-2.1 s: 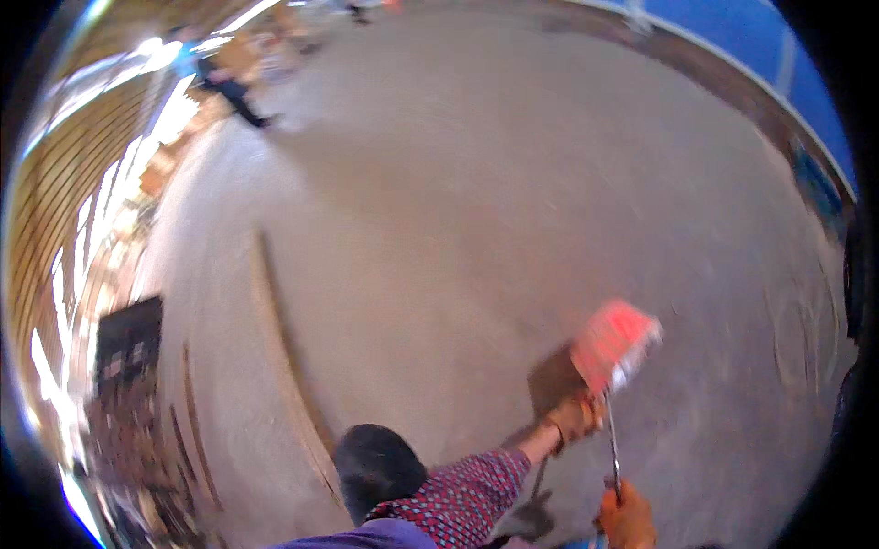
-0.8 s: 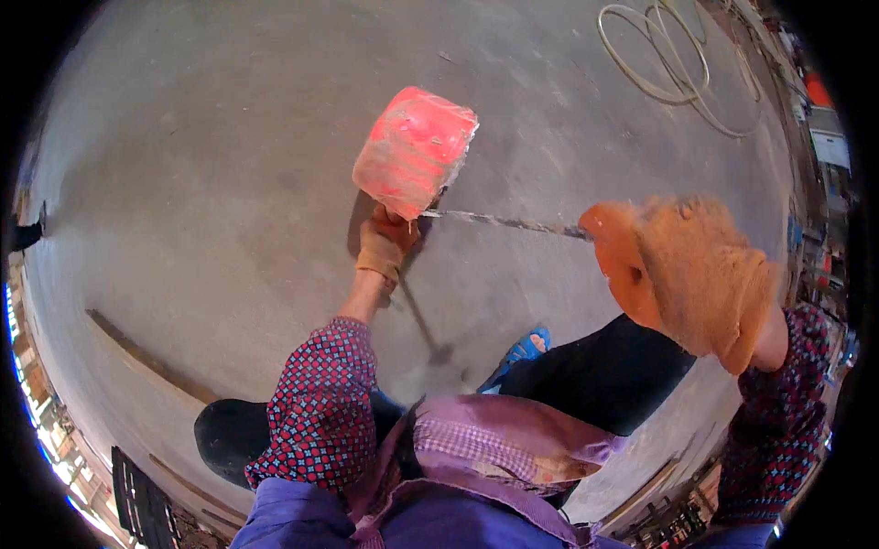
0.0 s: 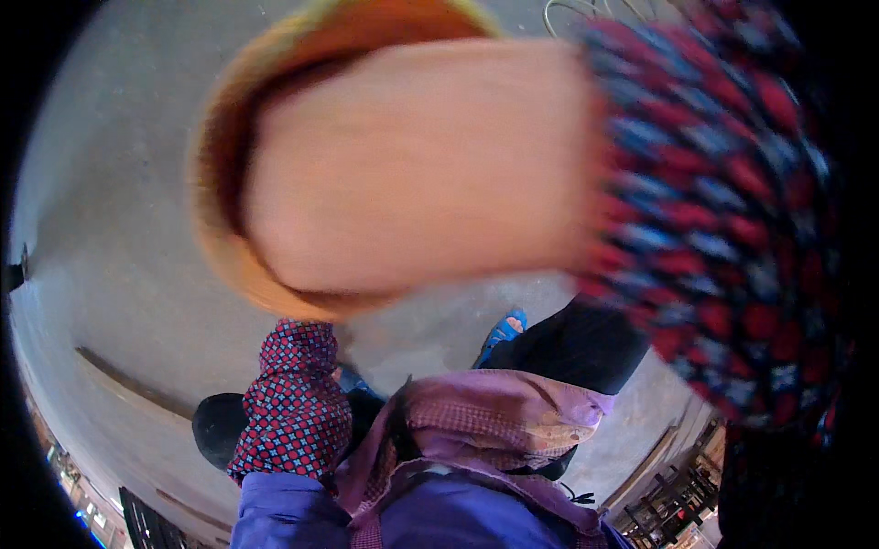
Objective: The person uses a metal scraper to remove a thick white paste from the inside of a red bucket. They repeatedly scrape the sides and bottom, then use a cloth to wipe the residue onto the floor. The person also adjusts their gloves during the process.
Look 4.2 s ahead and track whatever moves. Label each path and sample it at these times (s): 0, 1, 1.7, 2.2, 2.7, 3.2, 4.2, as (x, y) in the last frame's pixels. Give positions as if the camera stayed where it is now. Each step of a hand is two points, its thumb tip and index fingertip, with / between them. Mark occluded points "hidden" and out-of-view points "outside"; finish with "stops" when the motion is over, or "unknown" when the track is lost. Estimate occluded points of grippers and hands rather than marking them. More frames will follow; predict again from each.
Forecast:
red plastic scoop bucket with handle: (361, 151) (390, 152) (383, 142) (349, 164) (341, 160) (334, 169) (403, 153)
long metal scraper: (436, 165) (460, 166) (424, 203) (432, 227) (438, 207) (455, 200) (467, 256)
sheet of dried white paste: (404, 147) (429, 151) (411, 145) (376, 160) (367, 156) (363, 168) hidden
left hand: (362, 226)/(358, 220) (403, 224)/(407, 226) (406, 212)/(408, 215) (398, 232)/(396, 223) (376, 234)/(384, 237) (373, 242)/(377, 241) (394, 235)/(385, 236)
right hand: (534, 205)/(520, 187) (570, 150)/(550, 128) (518, 235)/(516, 219) (485, 265)/(472, 248) (489, 219)/(474, 218) (526, 216)/(507, 213) (517, 313)/(516, 303)

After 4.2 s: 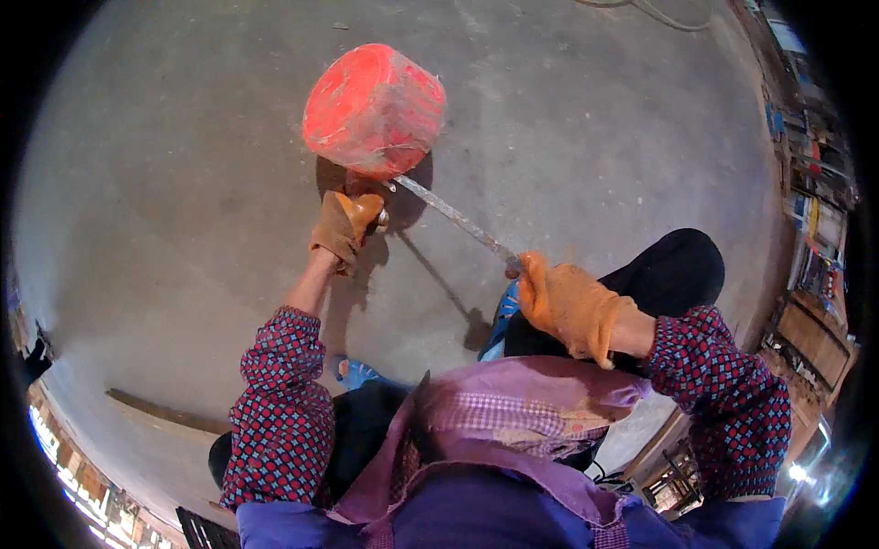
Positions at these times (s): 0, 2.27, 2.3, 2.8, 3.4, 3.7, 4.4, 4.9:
red plastic scoop bucket with handle: (374, 111) (335, 105) (335, 105) (358, 103) (312, 112) (312, 110) (312, 109) (300, 120)
long metal scraper: (460, 220) (501, 191) (498, 194) (441, 179) (451, 161) (551, 173) (450, 150) (422, 171)
sheet of dried white paste: hidden (380, 101) (378, 102) (411, 99) (342, 102) (343, 102) (352, 99) (332, 96)
left hand: (377, 204)/(369, 206) (393, 174)/(405, 172) (396, 173)/(407, 171) (399, 178)/(405, 184) (341, 182)/(371, 184) (352, 178)/(374, 173) (375, 173)/(381, 171) (380, 167)/(387, 163)
right hand: (525, 282)/(523, 269) (603, 253)/(602, 253) (597, 252)/(598, 249) (487, 213)/(488, 204) (536, 194)/(541, 200) (641, 227)/(631, 215) (593, 220)/(581, 184) (499, 217)/(490, 193)

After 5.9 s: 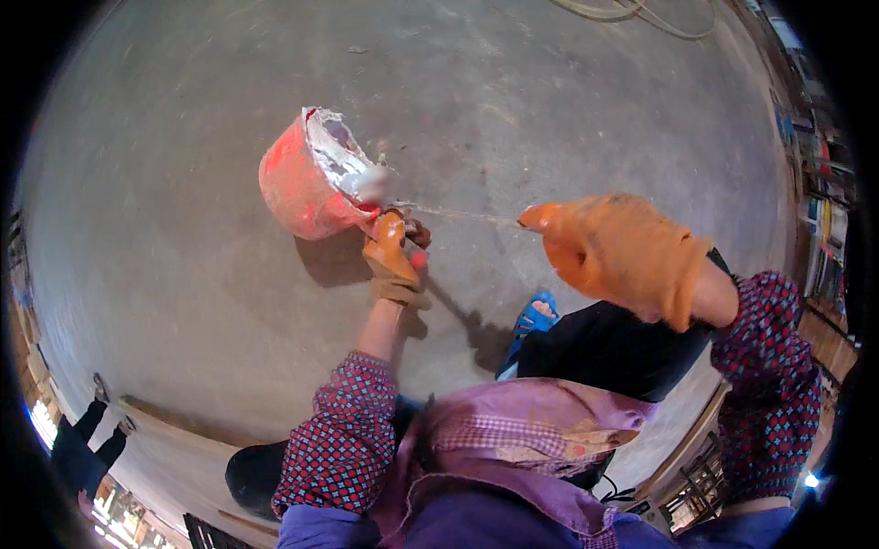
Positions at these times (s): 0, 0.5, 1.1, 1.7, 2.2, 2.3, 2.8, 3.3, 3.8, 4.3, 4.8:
red plastic scoop bucket with handle: (316, 176) (298, 186) (313, 165) (310, 177) (296, 183) (294, 181) (317, 186) (319, 187) (335, 194) stops
long metal scraper: (460, 214) (399, 225) (410, 167) (495, 139) (432, 242) (421, 237) (436, 161) (389, 142) (360, 155) (370, 158) (386, 162)
sheet of dried white paste: (341, 154) (318, 163) (335, 148) (315, 158) (292, 177) (288, 174) (353, 168) (345, 182) (356, 197) (357, 207) (352, 198)
left hand: (394, 216)/(398, 208) (383, 218)/(389, 206) (377, 220)/(390, 215) (363, 217)/(370, 214) (302, 233)/(324, 217) (305, 231)/(323, 217) (361, 257)/(356, 255) (333, 258)/(336, 253) (339, 264)/(335, 258) (342, 266)/(332, 265) (334, 268)/(333, 270)
right hand: (553, 247)/(540, 232) (440, 258)/(435, 256) (450, 173)/(447, 163) (529, 173)/(528, 173) (513, 287)/(494, 270) (509, 286)/(490, 270) (539, 202)/(534, 182) (521, 141)/(486, 113) (415, 139)/(408, 131) (456, 107)/(440, 105) (458, 173)/(435, 149)

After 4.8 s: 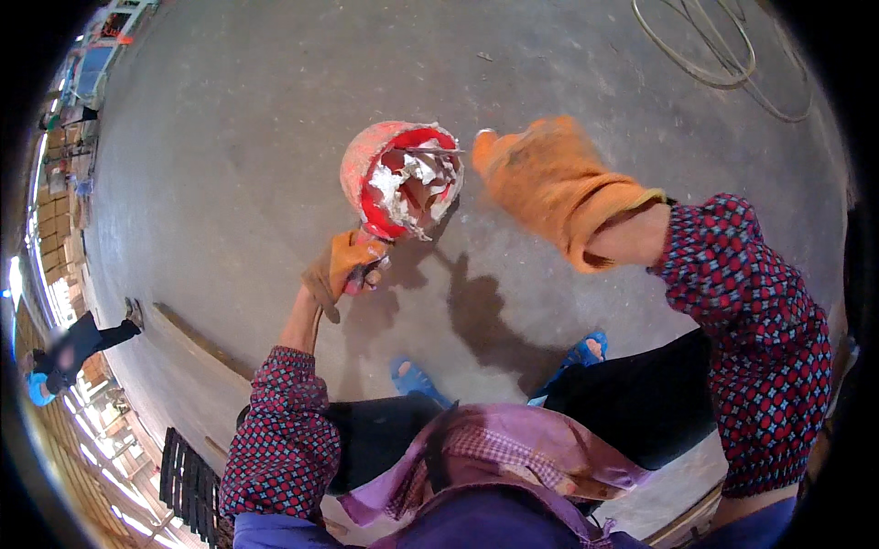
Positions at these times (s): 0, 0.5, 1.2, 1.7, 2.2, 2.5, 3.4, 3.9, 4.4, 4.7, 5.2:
red plastic scoop bucket with handle: (401, 180) (408, 182) (397, 162) (401, 165) (401, 159) (413, 159) (415, 151) (421, 160) (424, 138) (424, 142) (418, 135)
long metal scraper: (442, 151) (442, 129) (484, 136) (408, 128) (371, 118) (411, 133) (476, 138) (494, 146) (510, 154) (519, 158) hidden
sheet of dried white paste: (413, 185) (417, 184) (411, 178) (412, 176) (412, 178) (426, 187) (426, 189) (431, 208) (428, 192) (432, 198) (431, 176)
left hand: (377, 243)/(379, 248) (390, 263)/(385, 253) (369, 232)/(376, 233) (378, 231)/(370, 235) (373, 228)/(369, 234) (367, 221)/(360, 224) (345, 198)/(347, 199) (374, 214)/(368, 219) (382, 212)/(371, 214) (386, 217)/(374, 225) (390, 211)/(378, 216)
right hand: (510, 177)/(494, 149) (515, 145)/(496, 125) (593, 162)/(568, 139) (456, 146)/(452, 141) (478, 105)/(470, 100) (499, 102)/(491, 98) (536, 155)/(538, 150) (498, 150)/(496, 151) (525, 134)/(512, 129) (591, 175)/(580, 165) (511, 135)/(509, 131)

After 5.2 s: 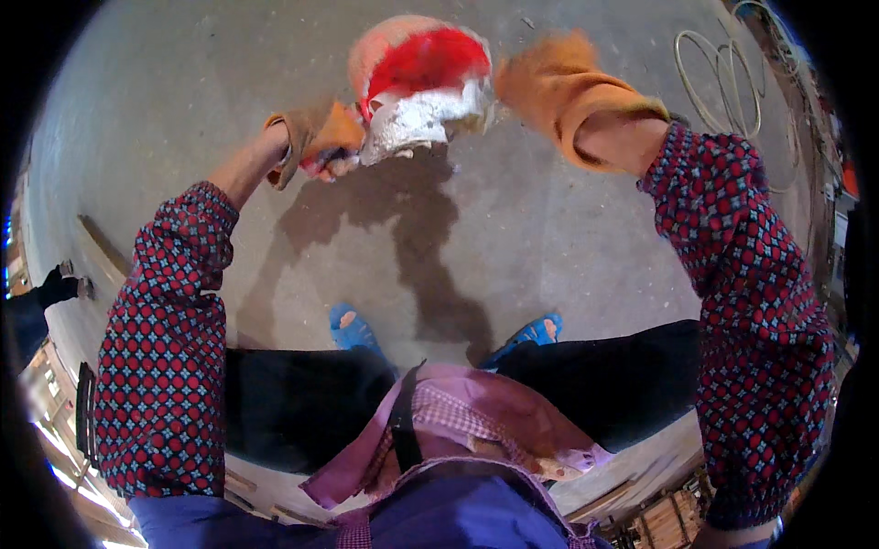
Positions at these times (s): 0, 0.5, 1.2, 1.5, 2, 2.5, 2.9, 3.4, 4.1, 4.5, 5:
red plastic scoop bucket with handle: (419, 74) (421, 74) (411, 105) (404, 96) (391, 51) (389, 50) (403, 41) (387, 35) (377, 34) (353, 51) (356, 68)
long metal scraper: hidden hidden (457, 189) (512, 154) (472, 154) (437, 134) (462, 113) (449, 115) (465, 120) (429, 128) (440, 156)
sheet of dried white paste: (420, 121) (422, 135) (456, 143) (476, 106) (462, 92) (455, 92) (475, 83) (486, 67) (495, 73) (481, 83) (481, 83)
left hand: (366, 150)/(350, 153) (365, 155)/(351, 157) (401, 179)/(405, 185) (406, 179)/(403, 188) (407, 145)/(413, 150) (413, 143)/(422, 151) (411, 135)/(420, 144) (435, 110)/(450, 112) (429, 113)/(437, 115) (405, 129)/(400, 127) (405, 133)/(404, 125)
right hand: (528, 104)/(525, 99) (534, 133)/(532, 126) (504, 237)/(503, 223) (558, 205)/(551, 195) (535, 226)/(532, 216) (472, 182)/(477, 175) (487, 157)/(489, 146) (443, 157)/(446, 153) (470, 149)/(461, 157) (485, 167)/(483, 178) (476, 205)/(482, 220)

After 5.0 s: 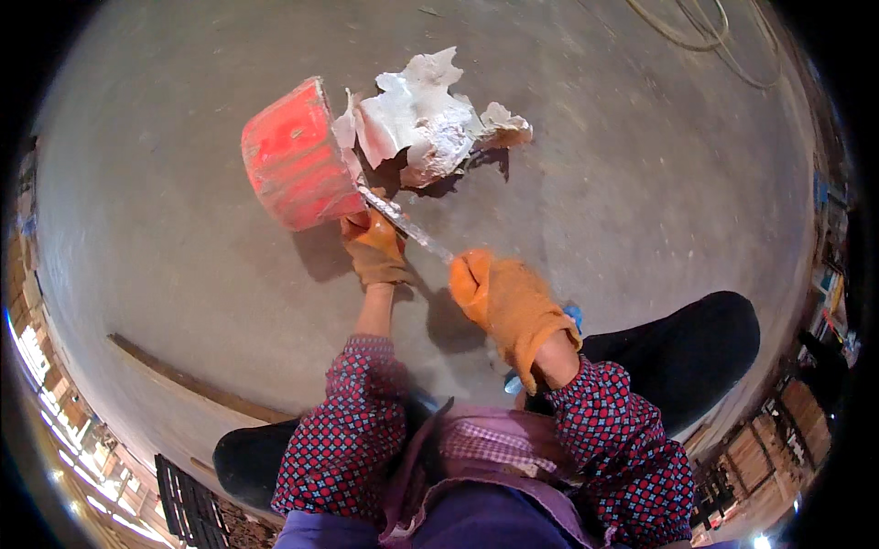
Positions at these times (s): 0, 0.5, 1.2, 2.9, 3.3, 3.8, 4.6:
red plastic scoop bucket with handle: (302, 155) (296, 163) (298, 180) (302, 188) (303, 183) (303, 194) (300, 181)
long metal scraper: (408, 226) (412, 228) (404, 214) (374, 205) (383, 227) (360, 196) (381, 196)
left hand: (372, 201)/(369, 192) (370, 204)/(366, 195) (383, 213)/(380, 200) (379, 227)/(389, 216) (364, 220)/(381, 205) (383, 213)/(386, 205) (384, 209)/(388, 207)
right hand: (455, 267)/(467, 272) (456, 269)/(468, 280) (455, 269)/(464, 292) (407, 260)/(413, 271) (430, 271)/(437, 294) (397, 243)/(407, 250) (417, 251)/(431, 249)

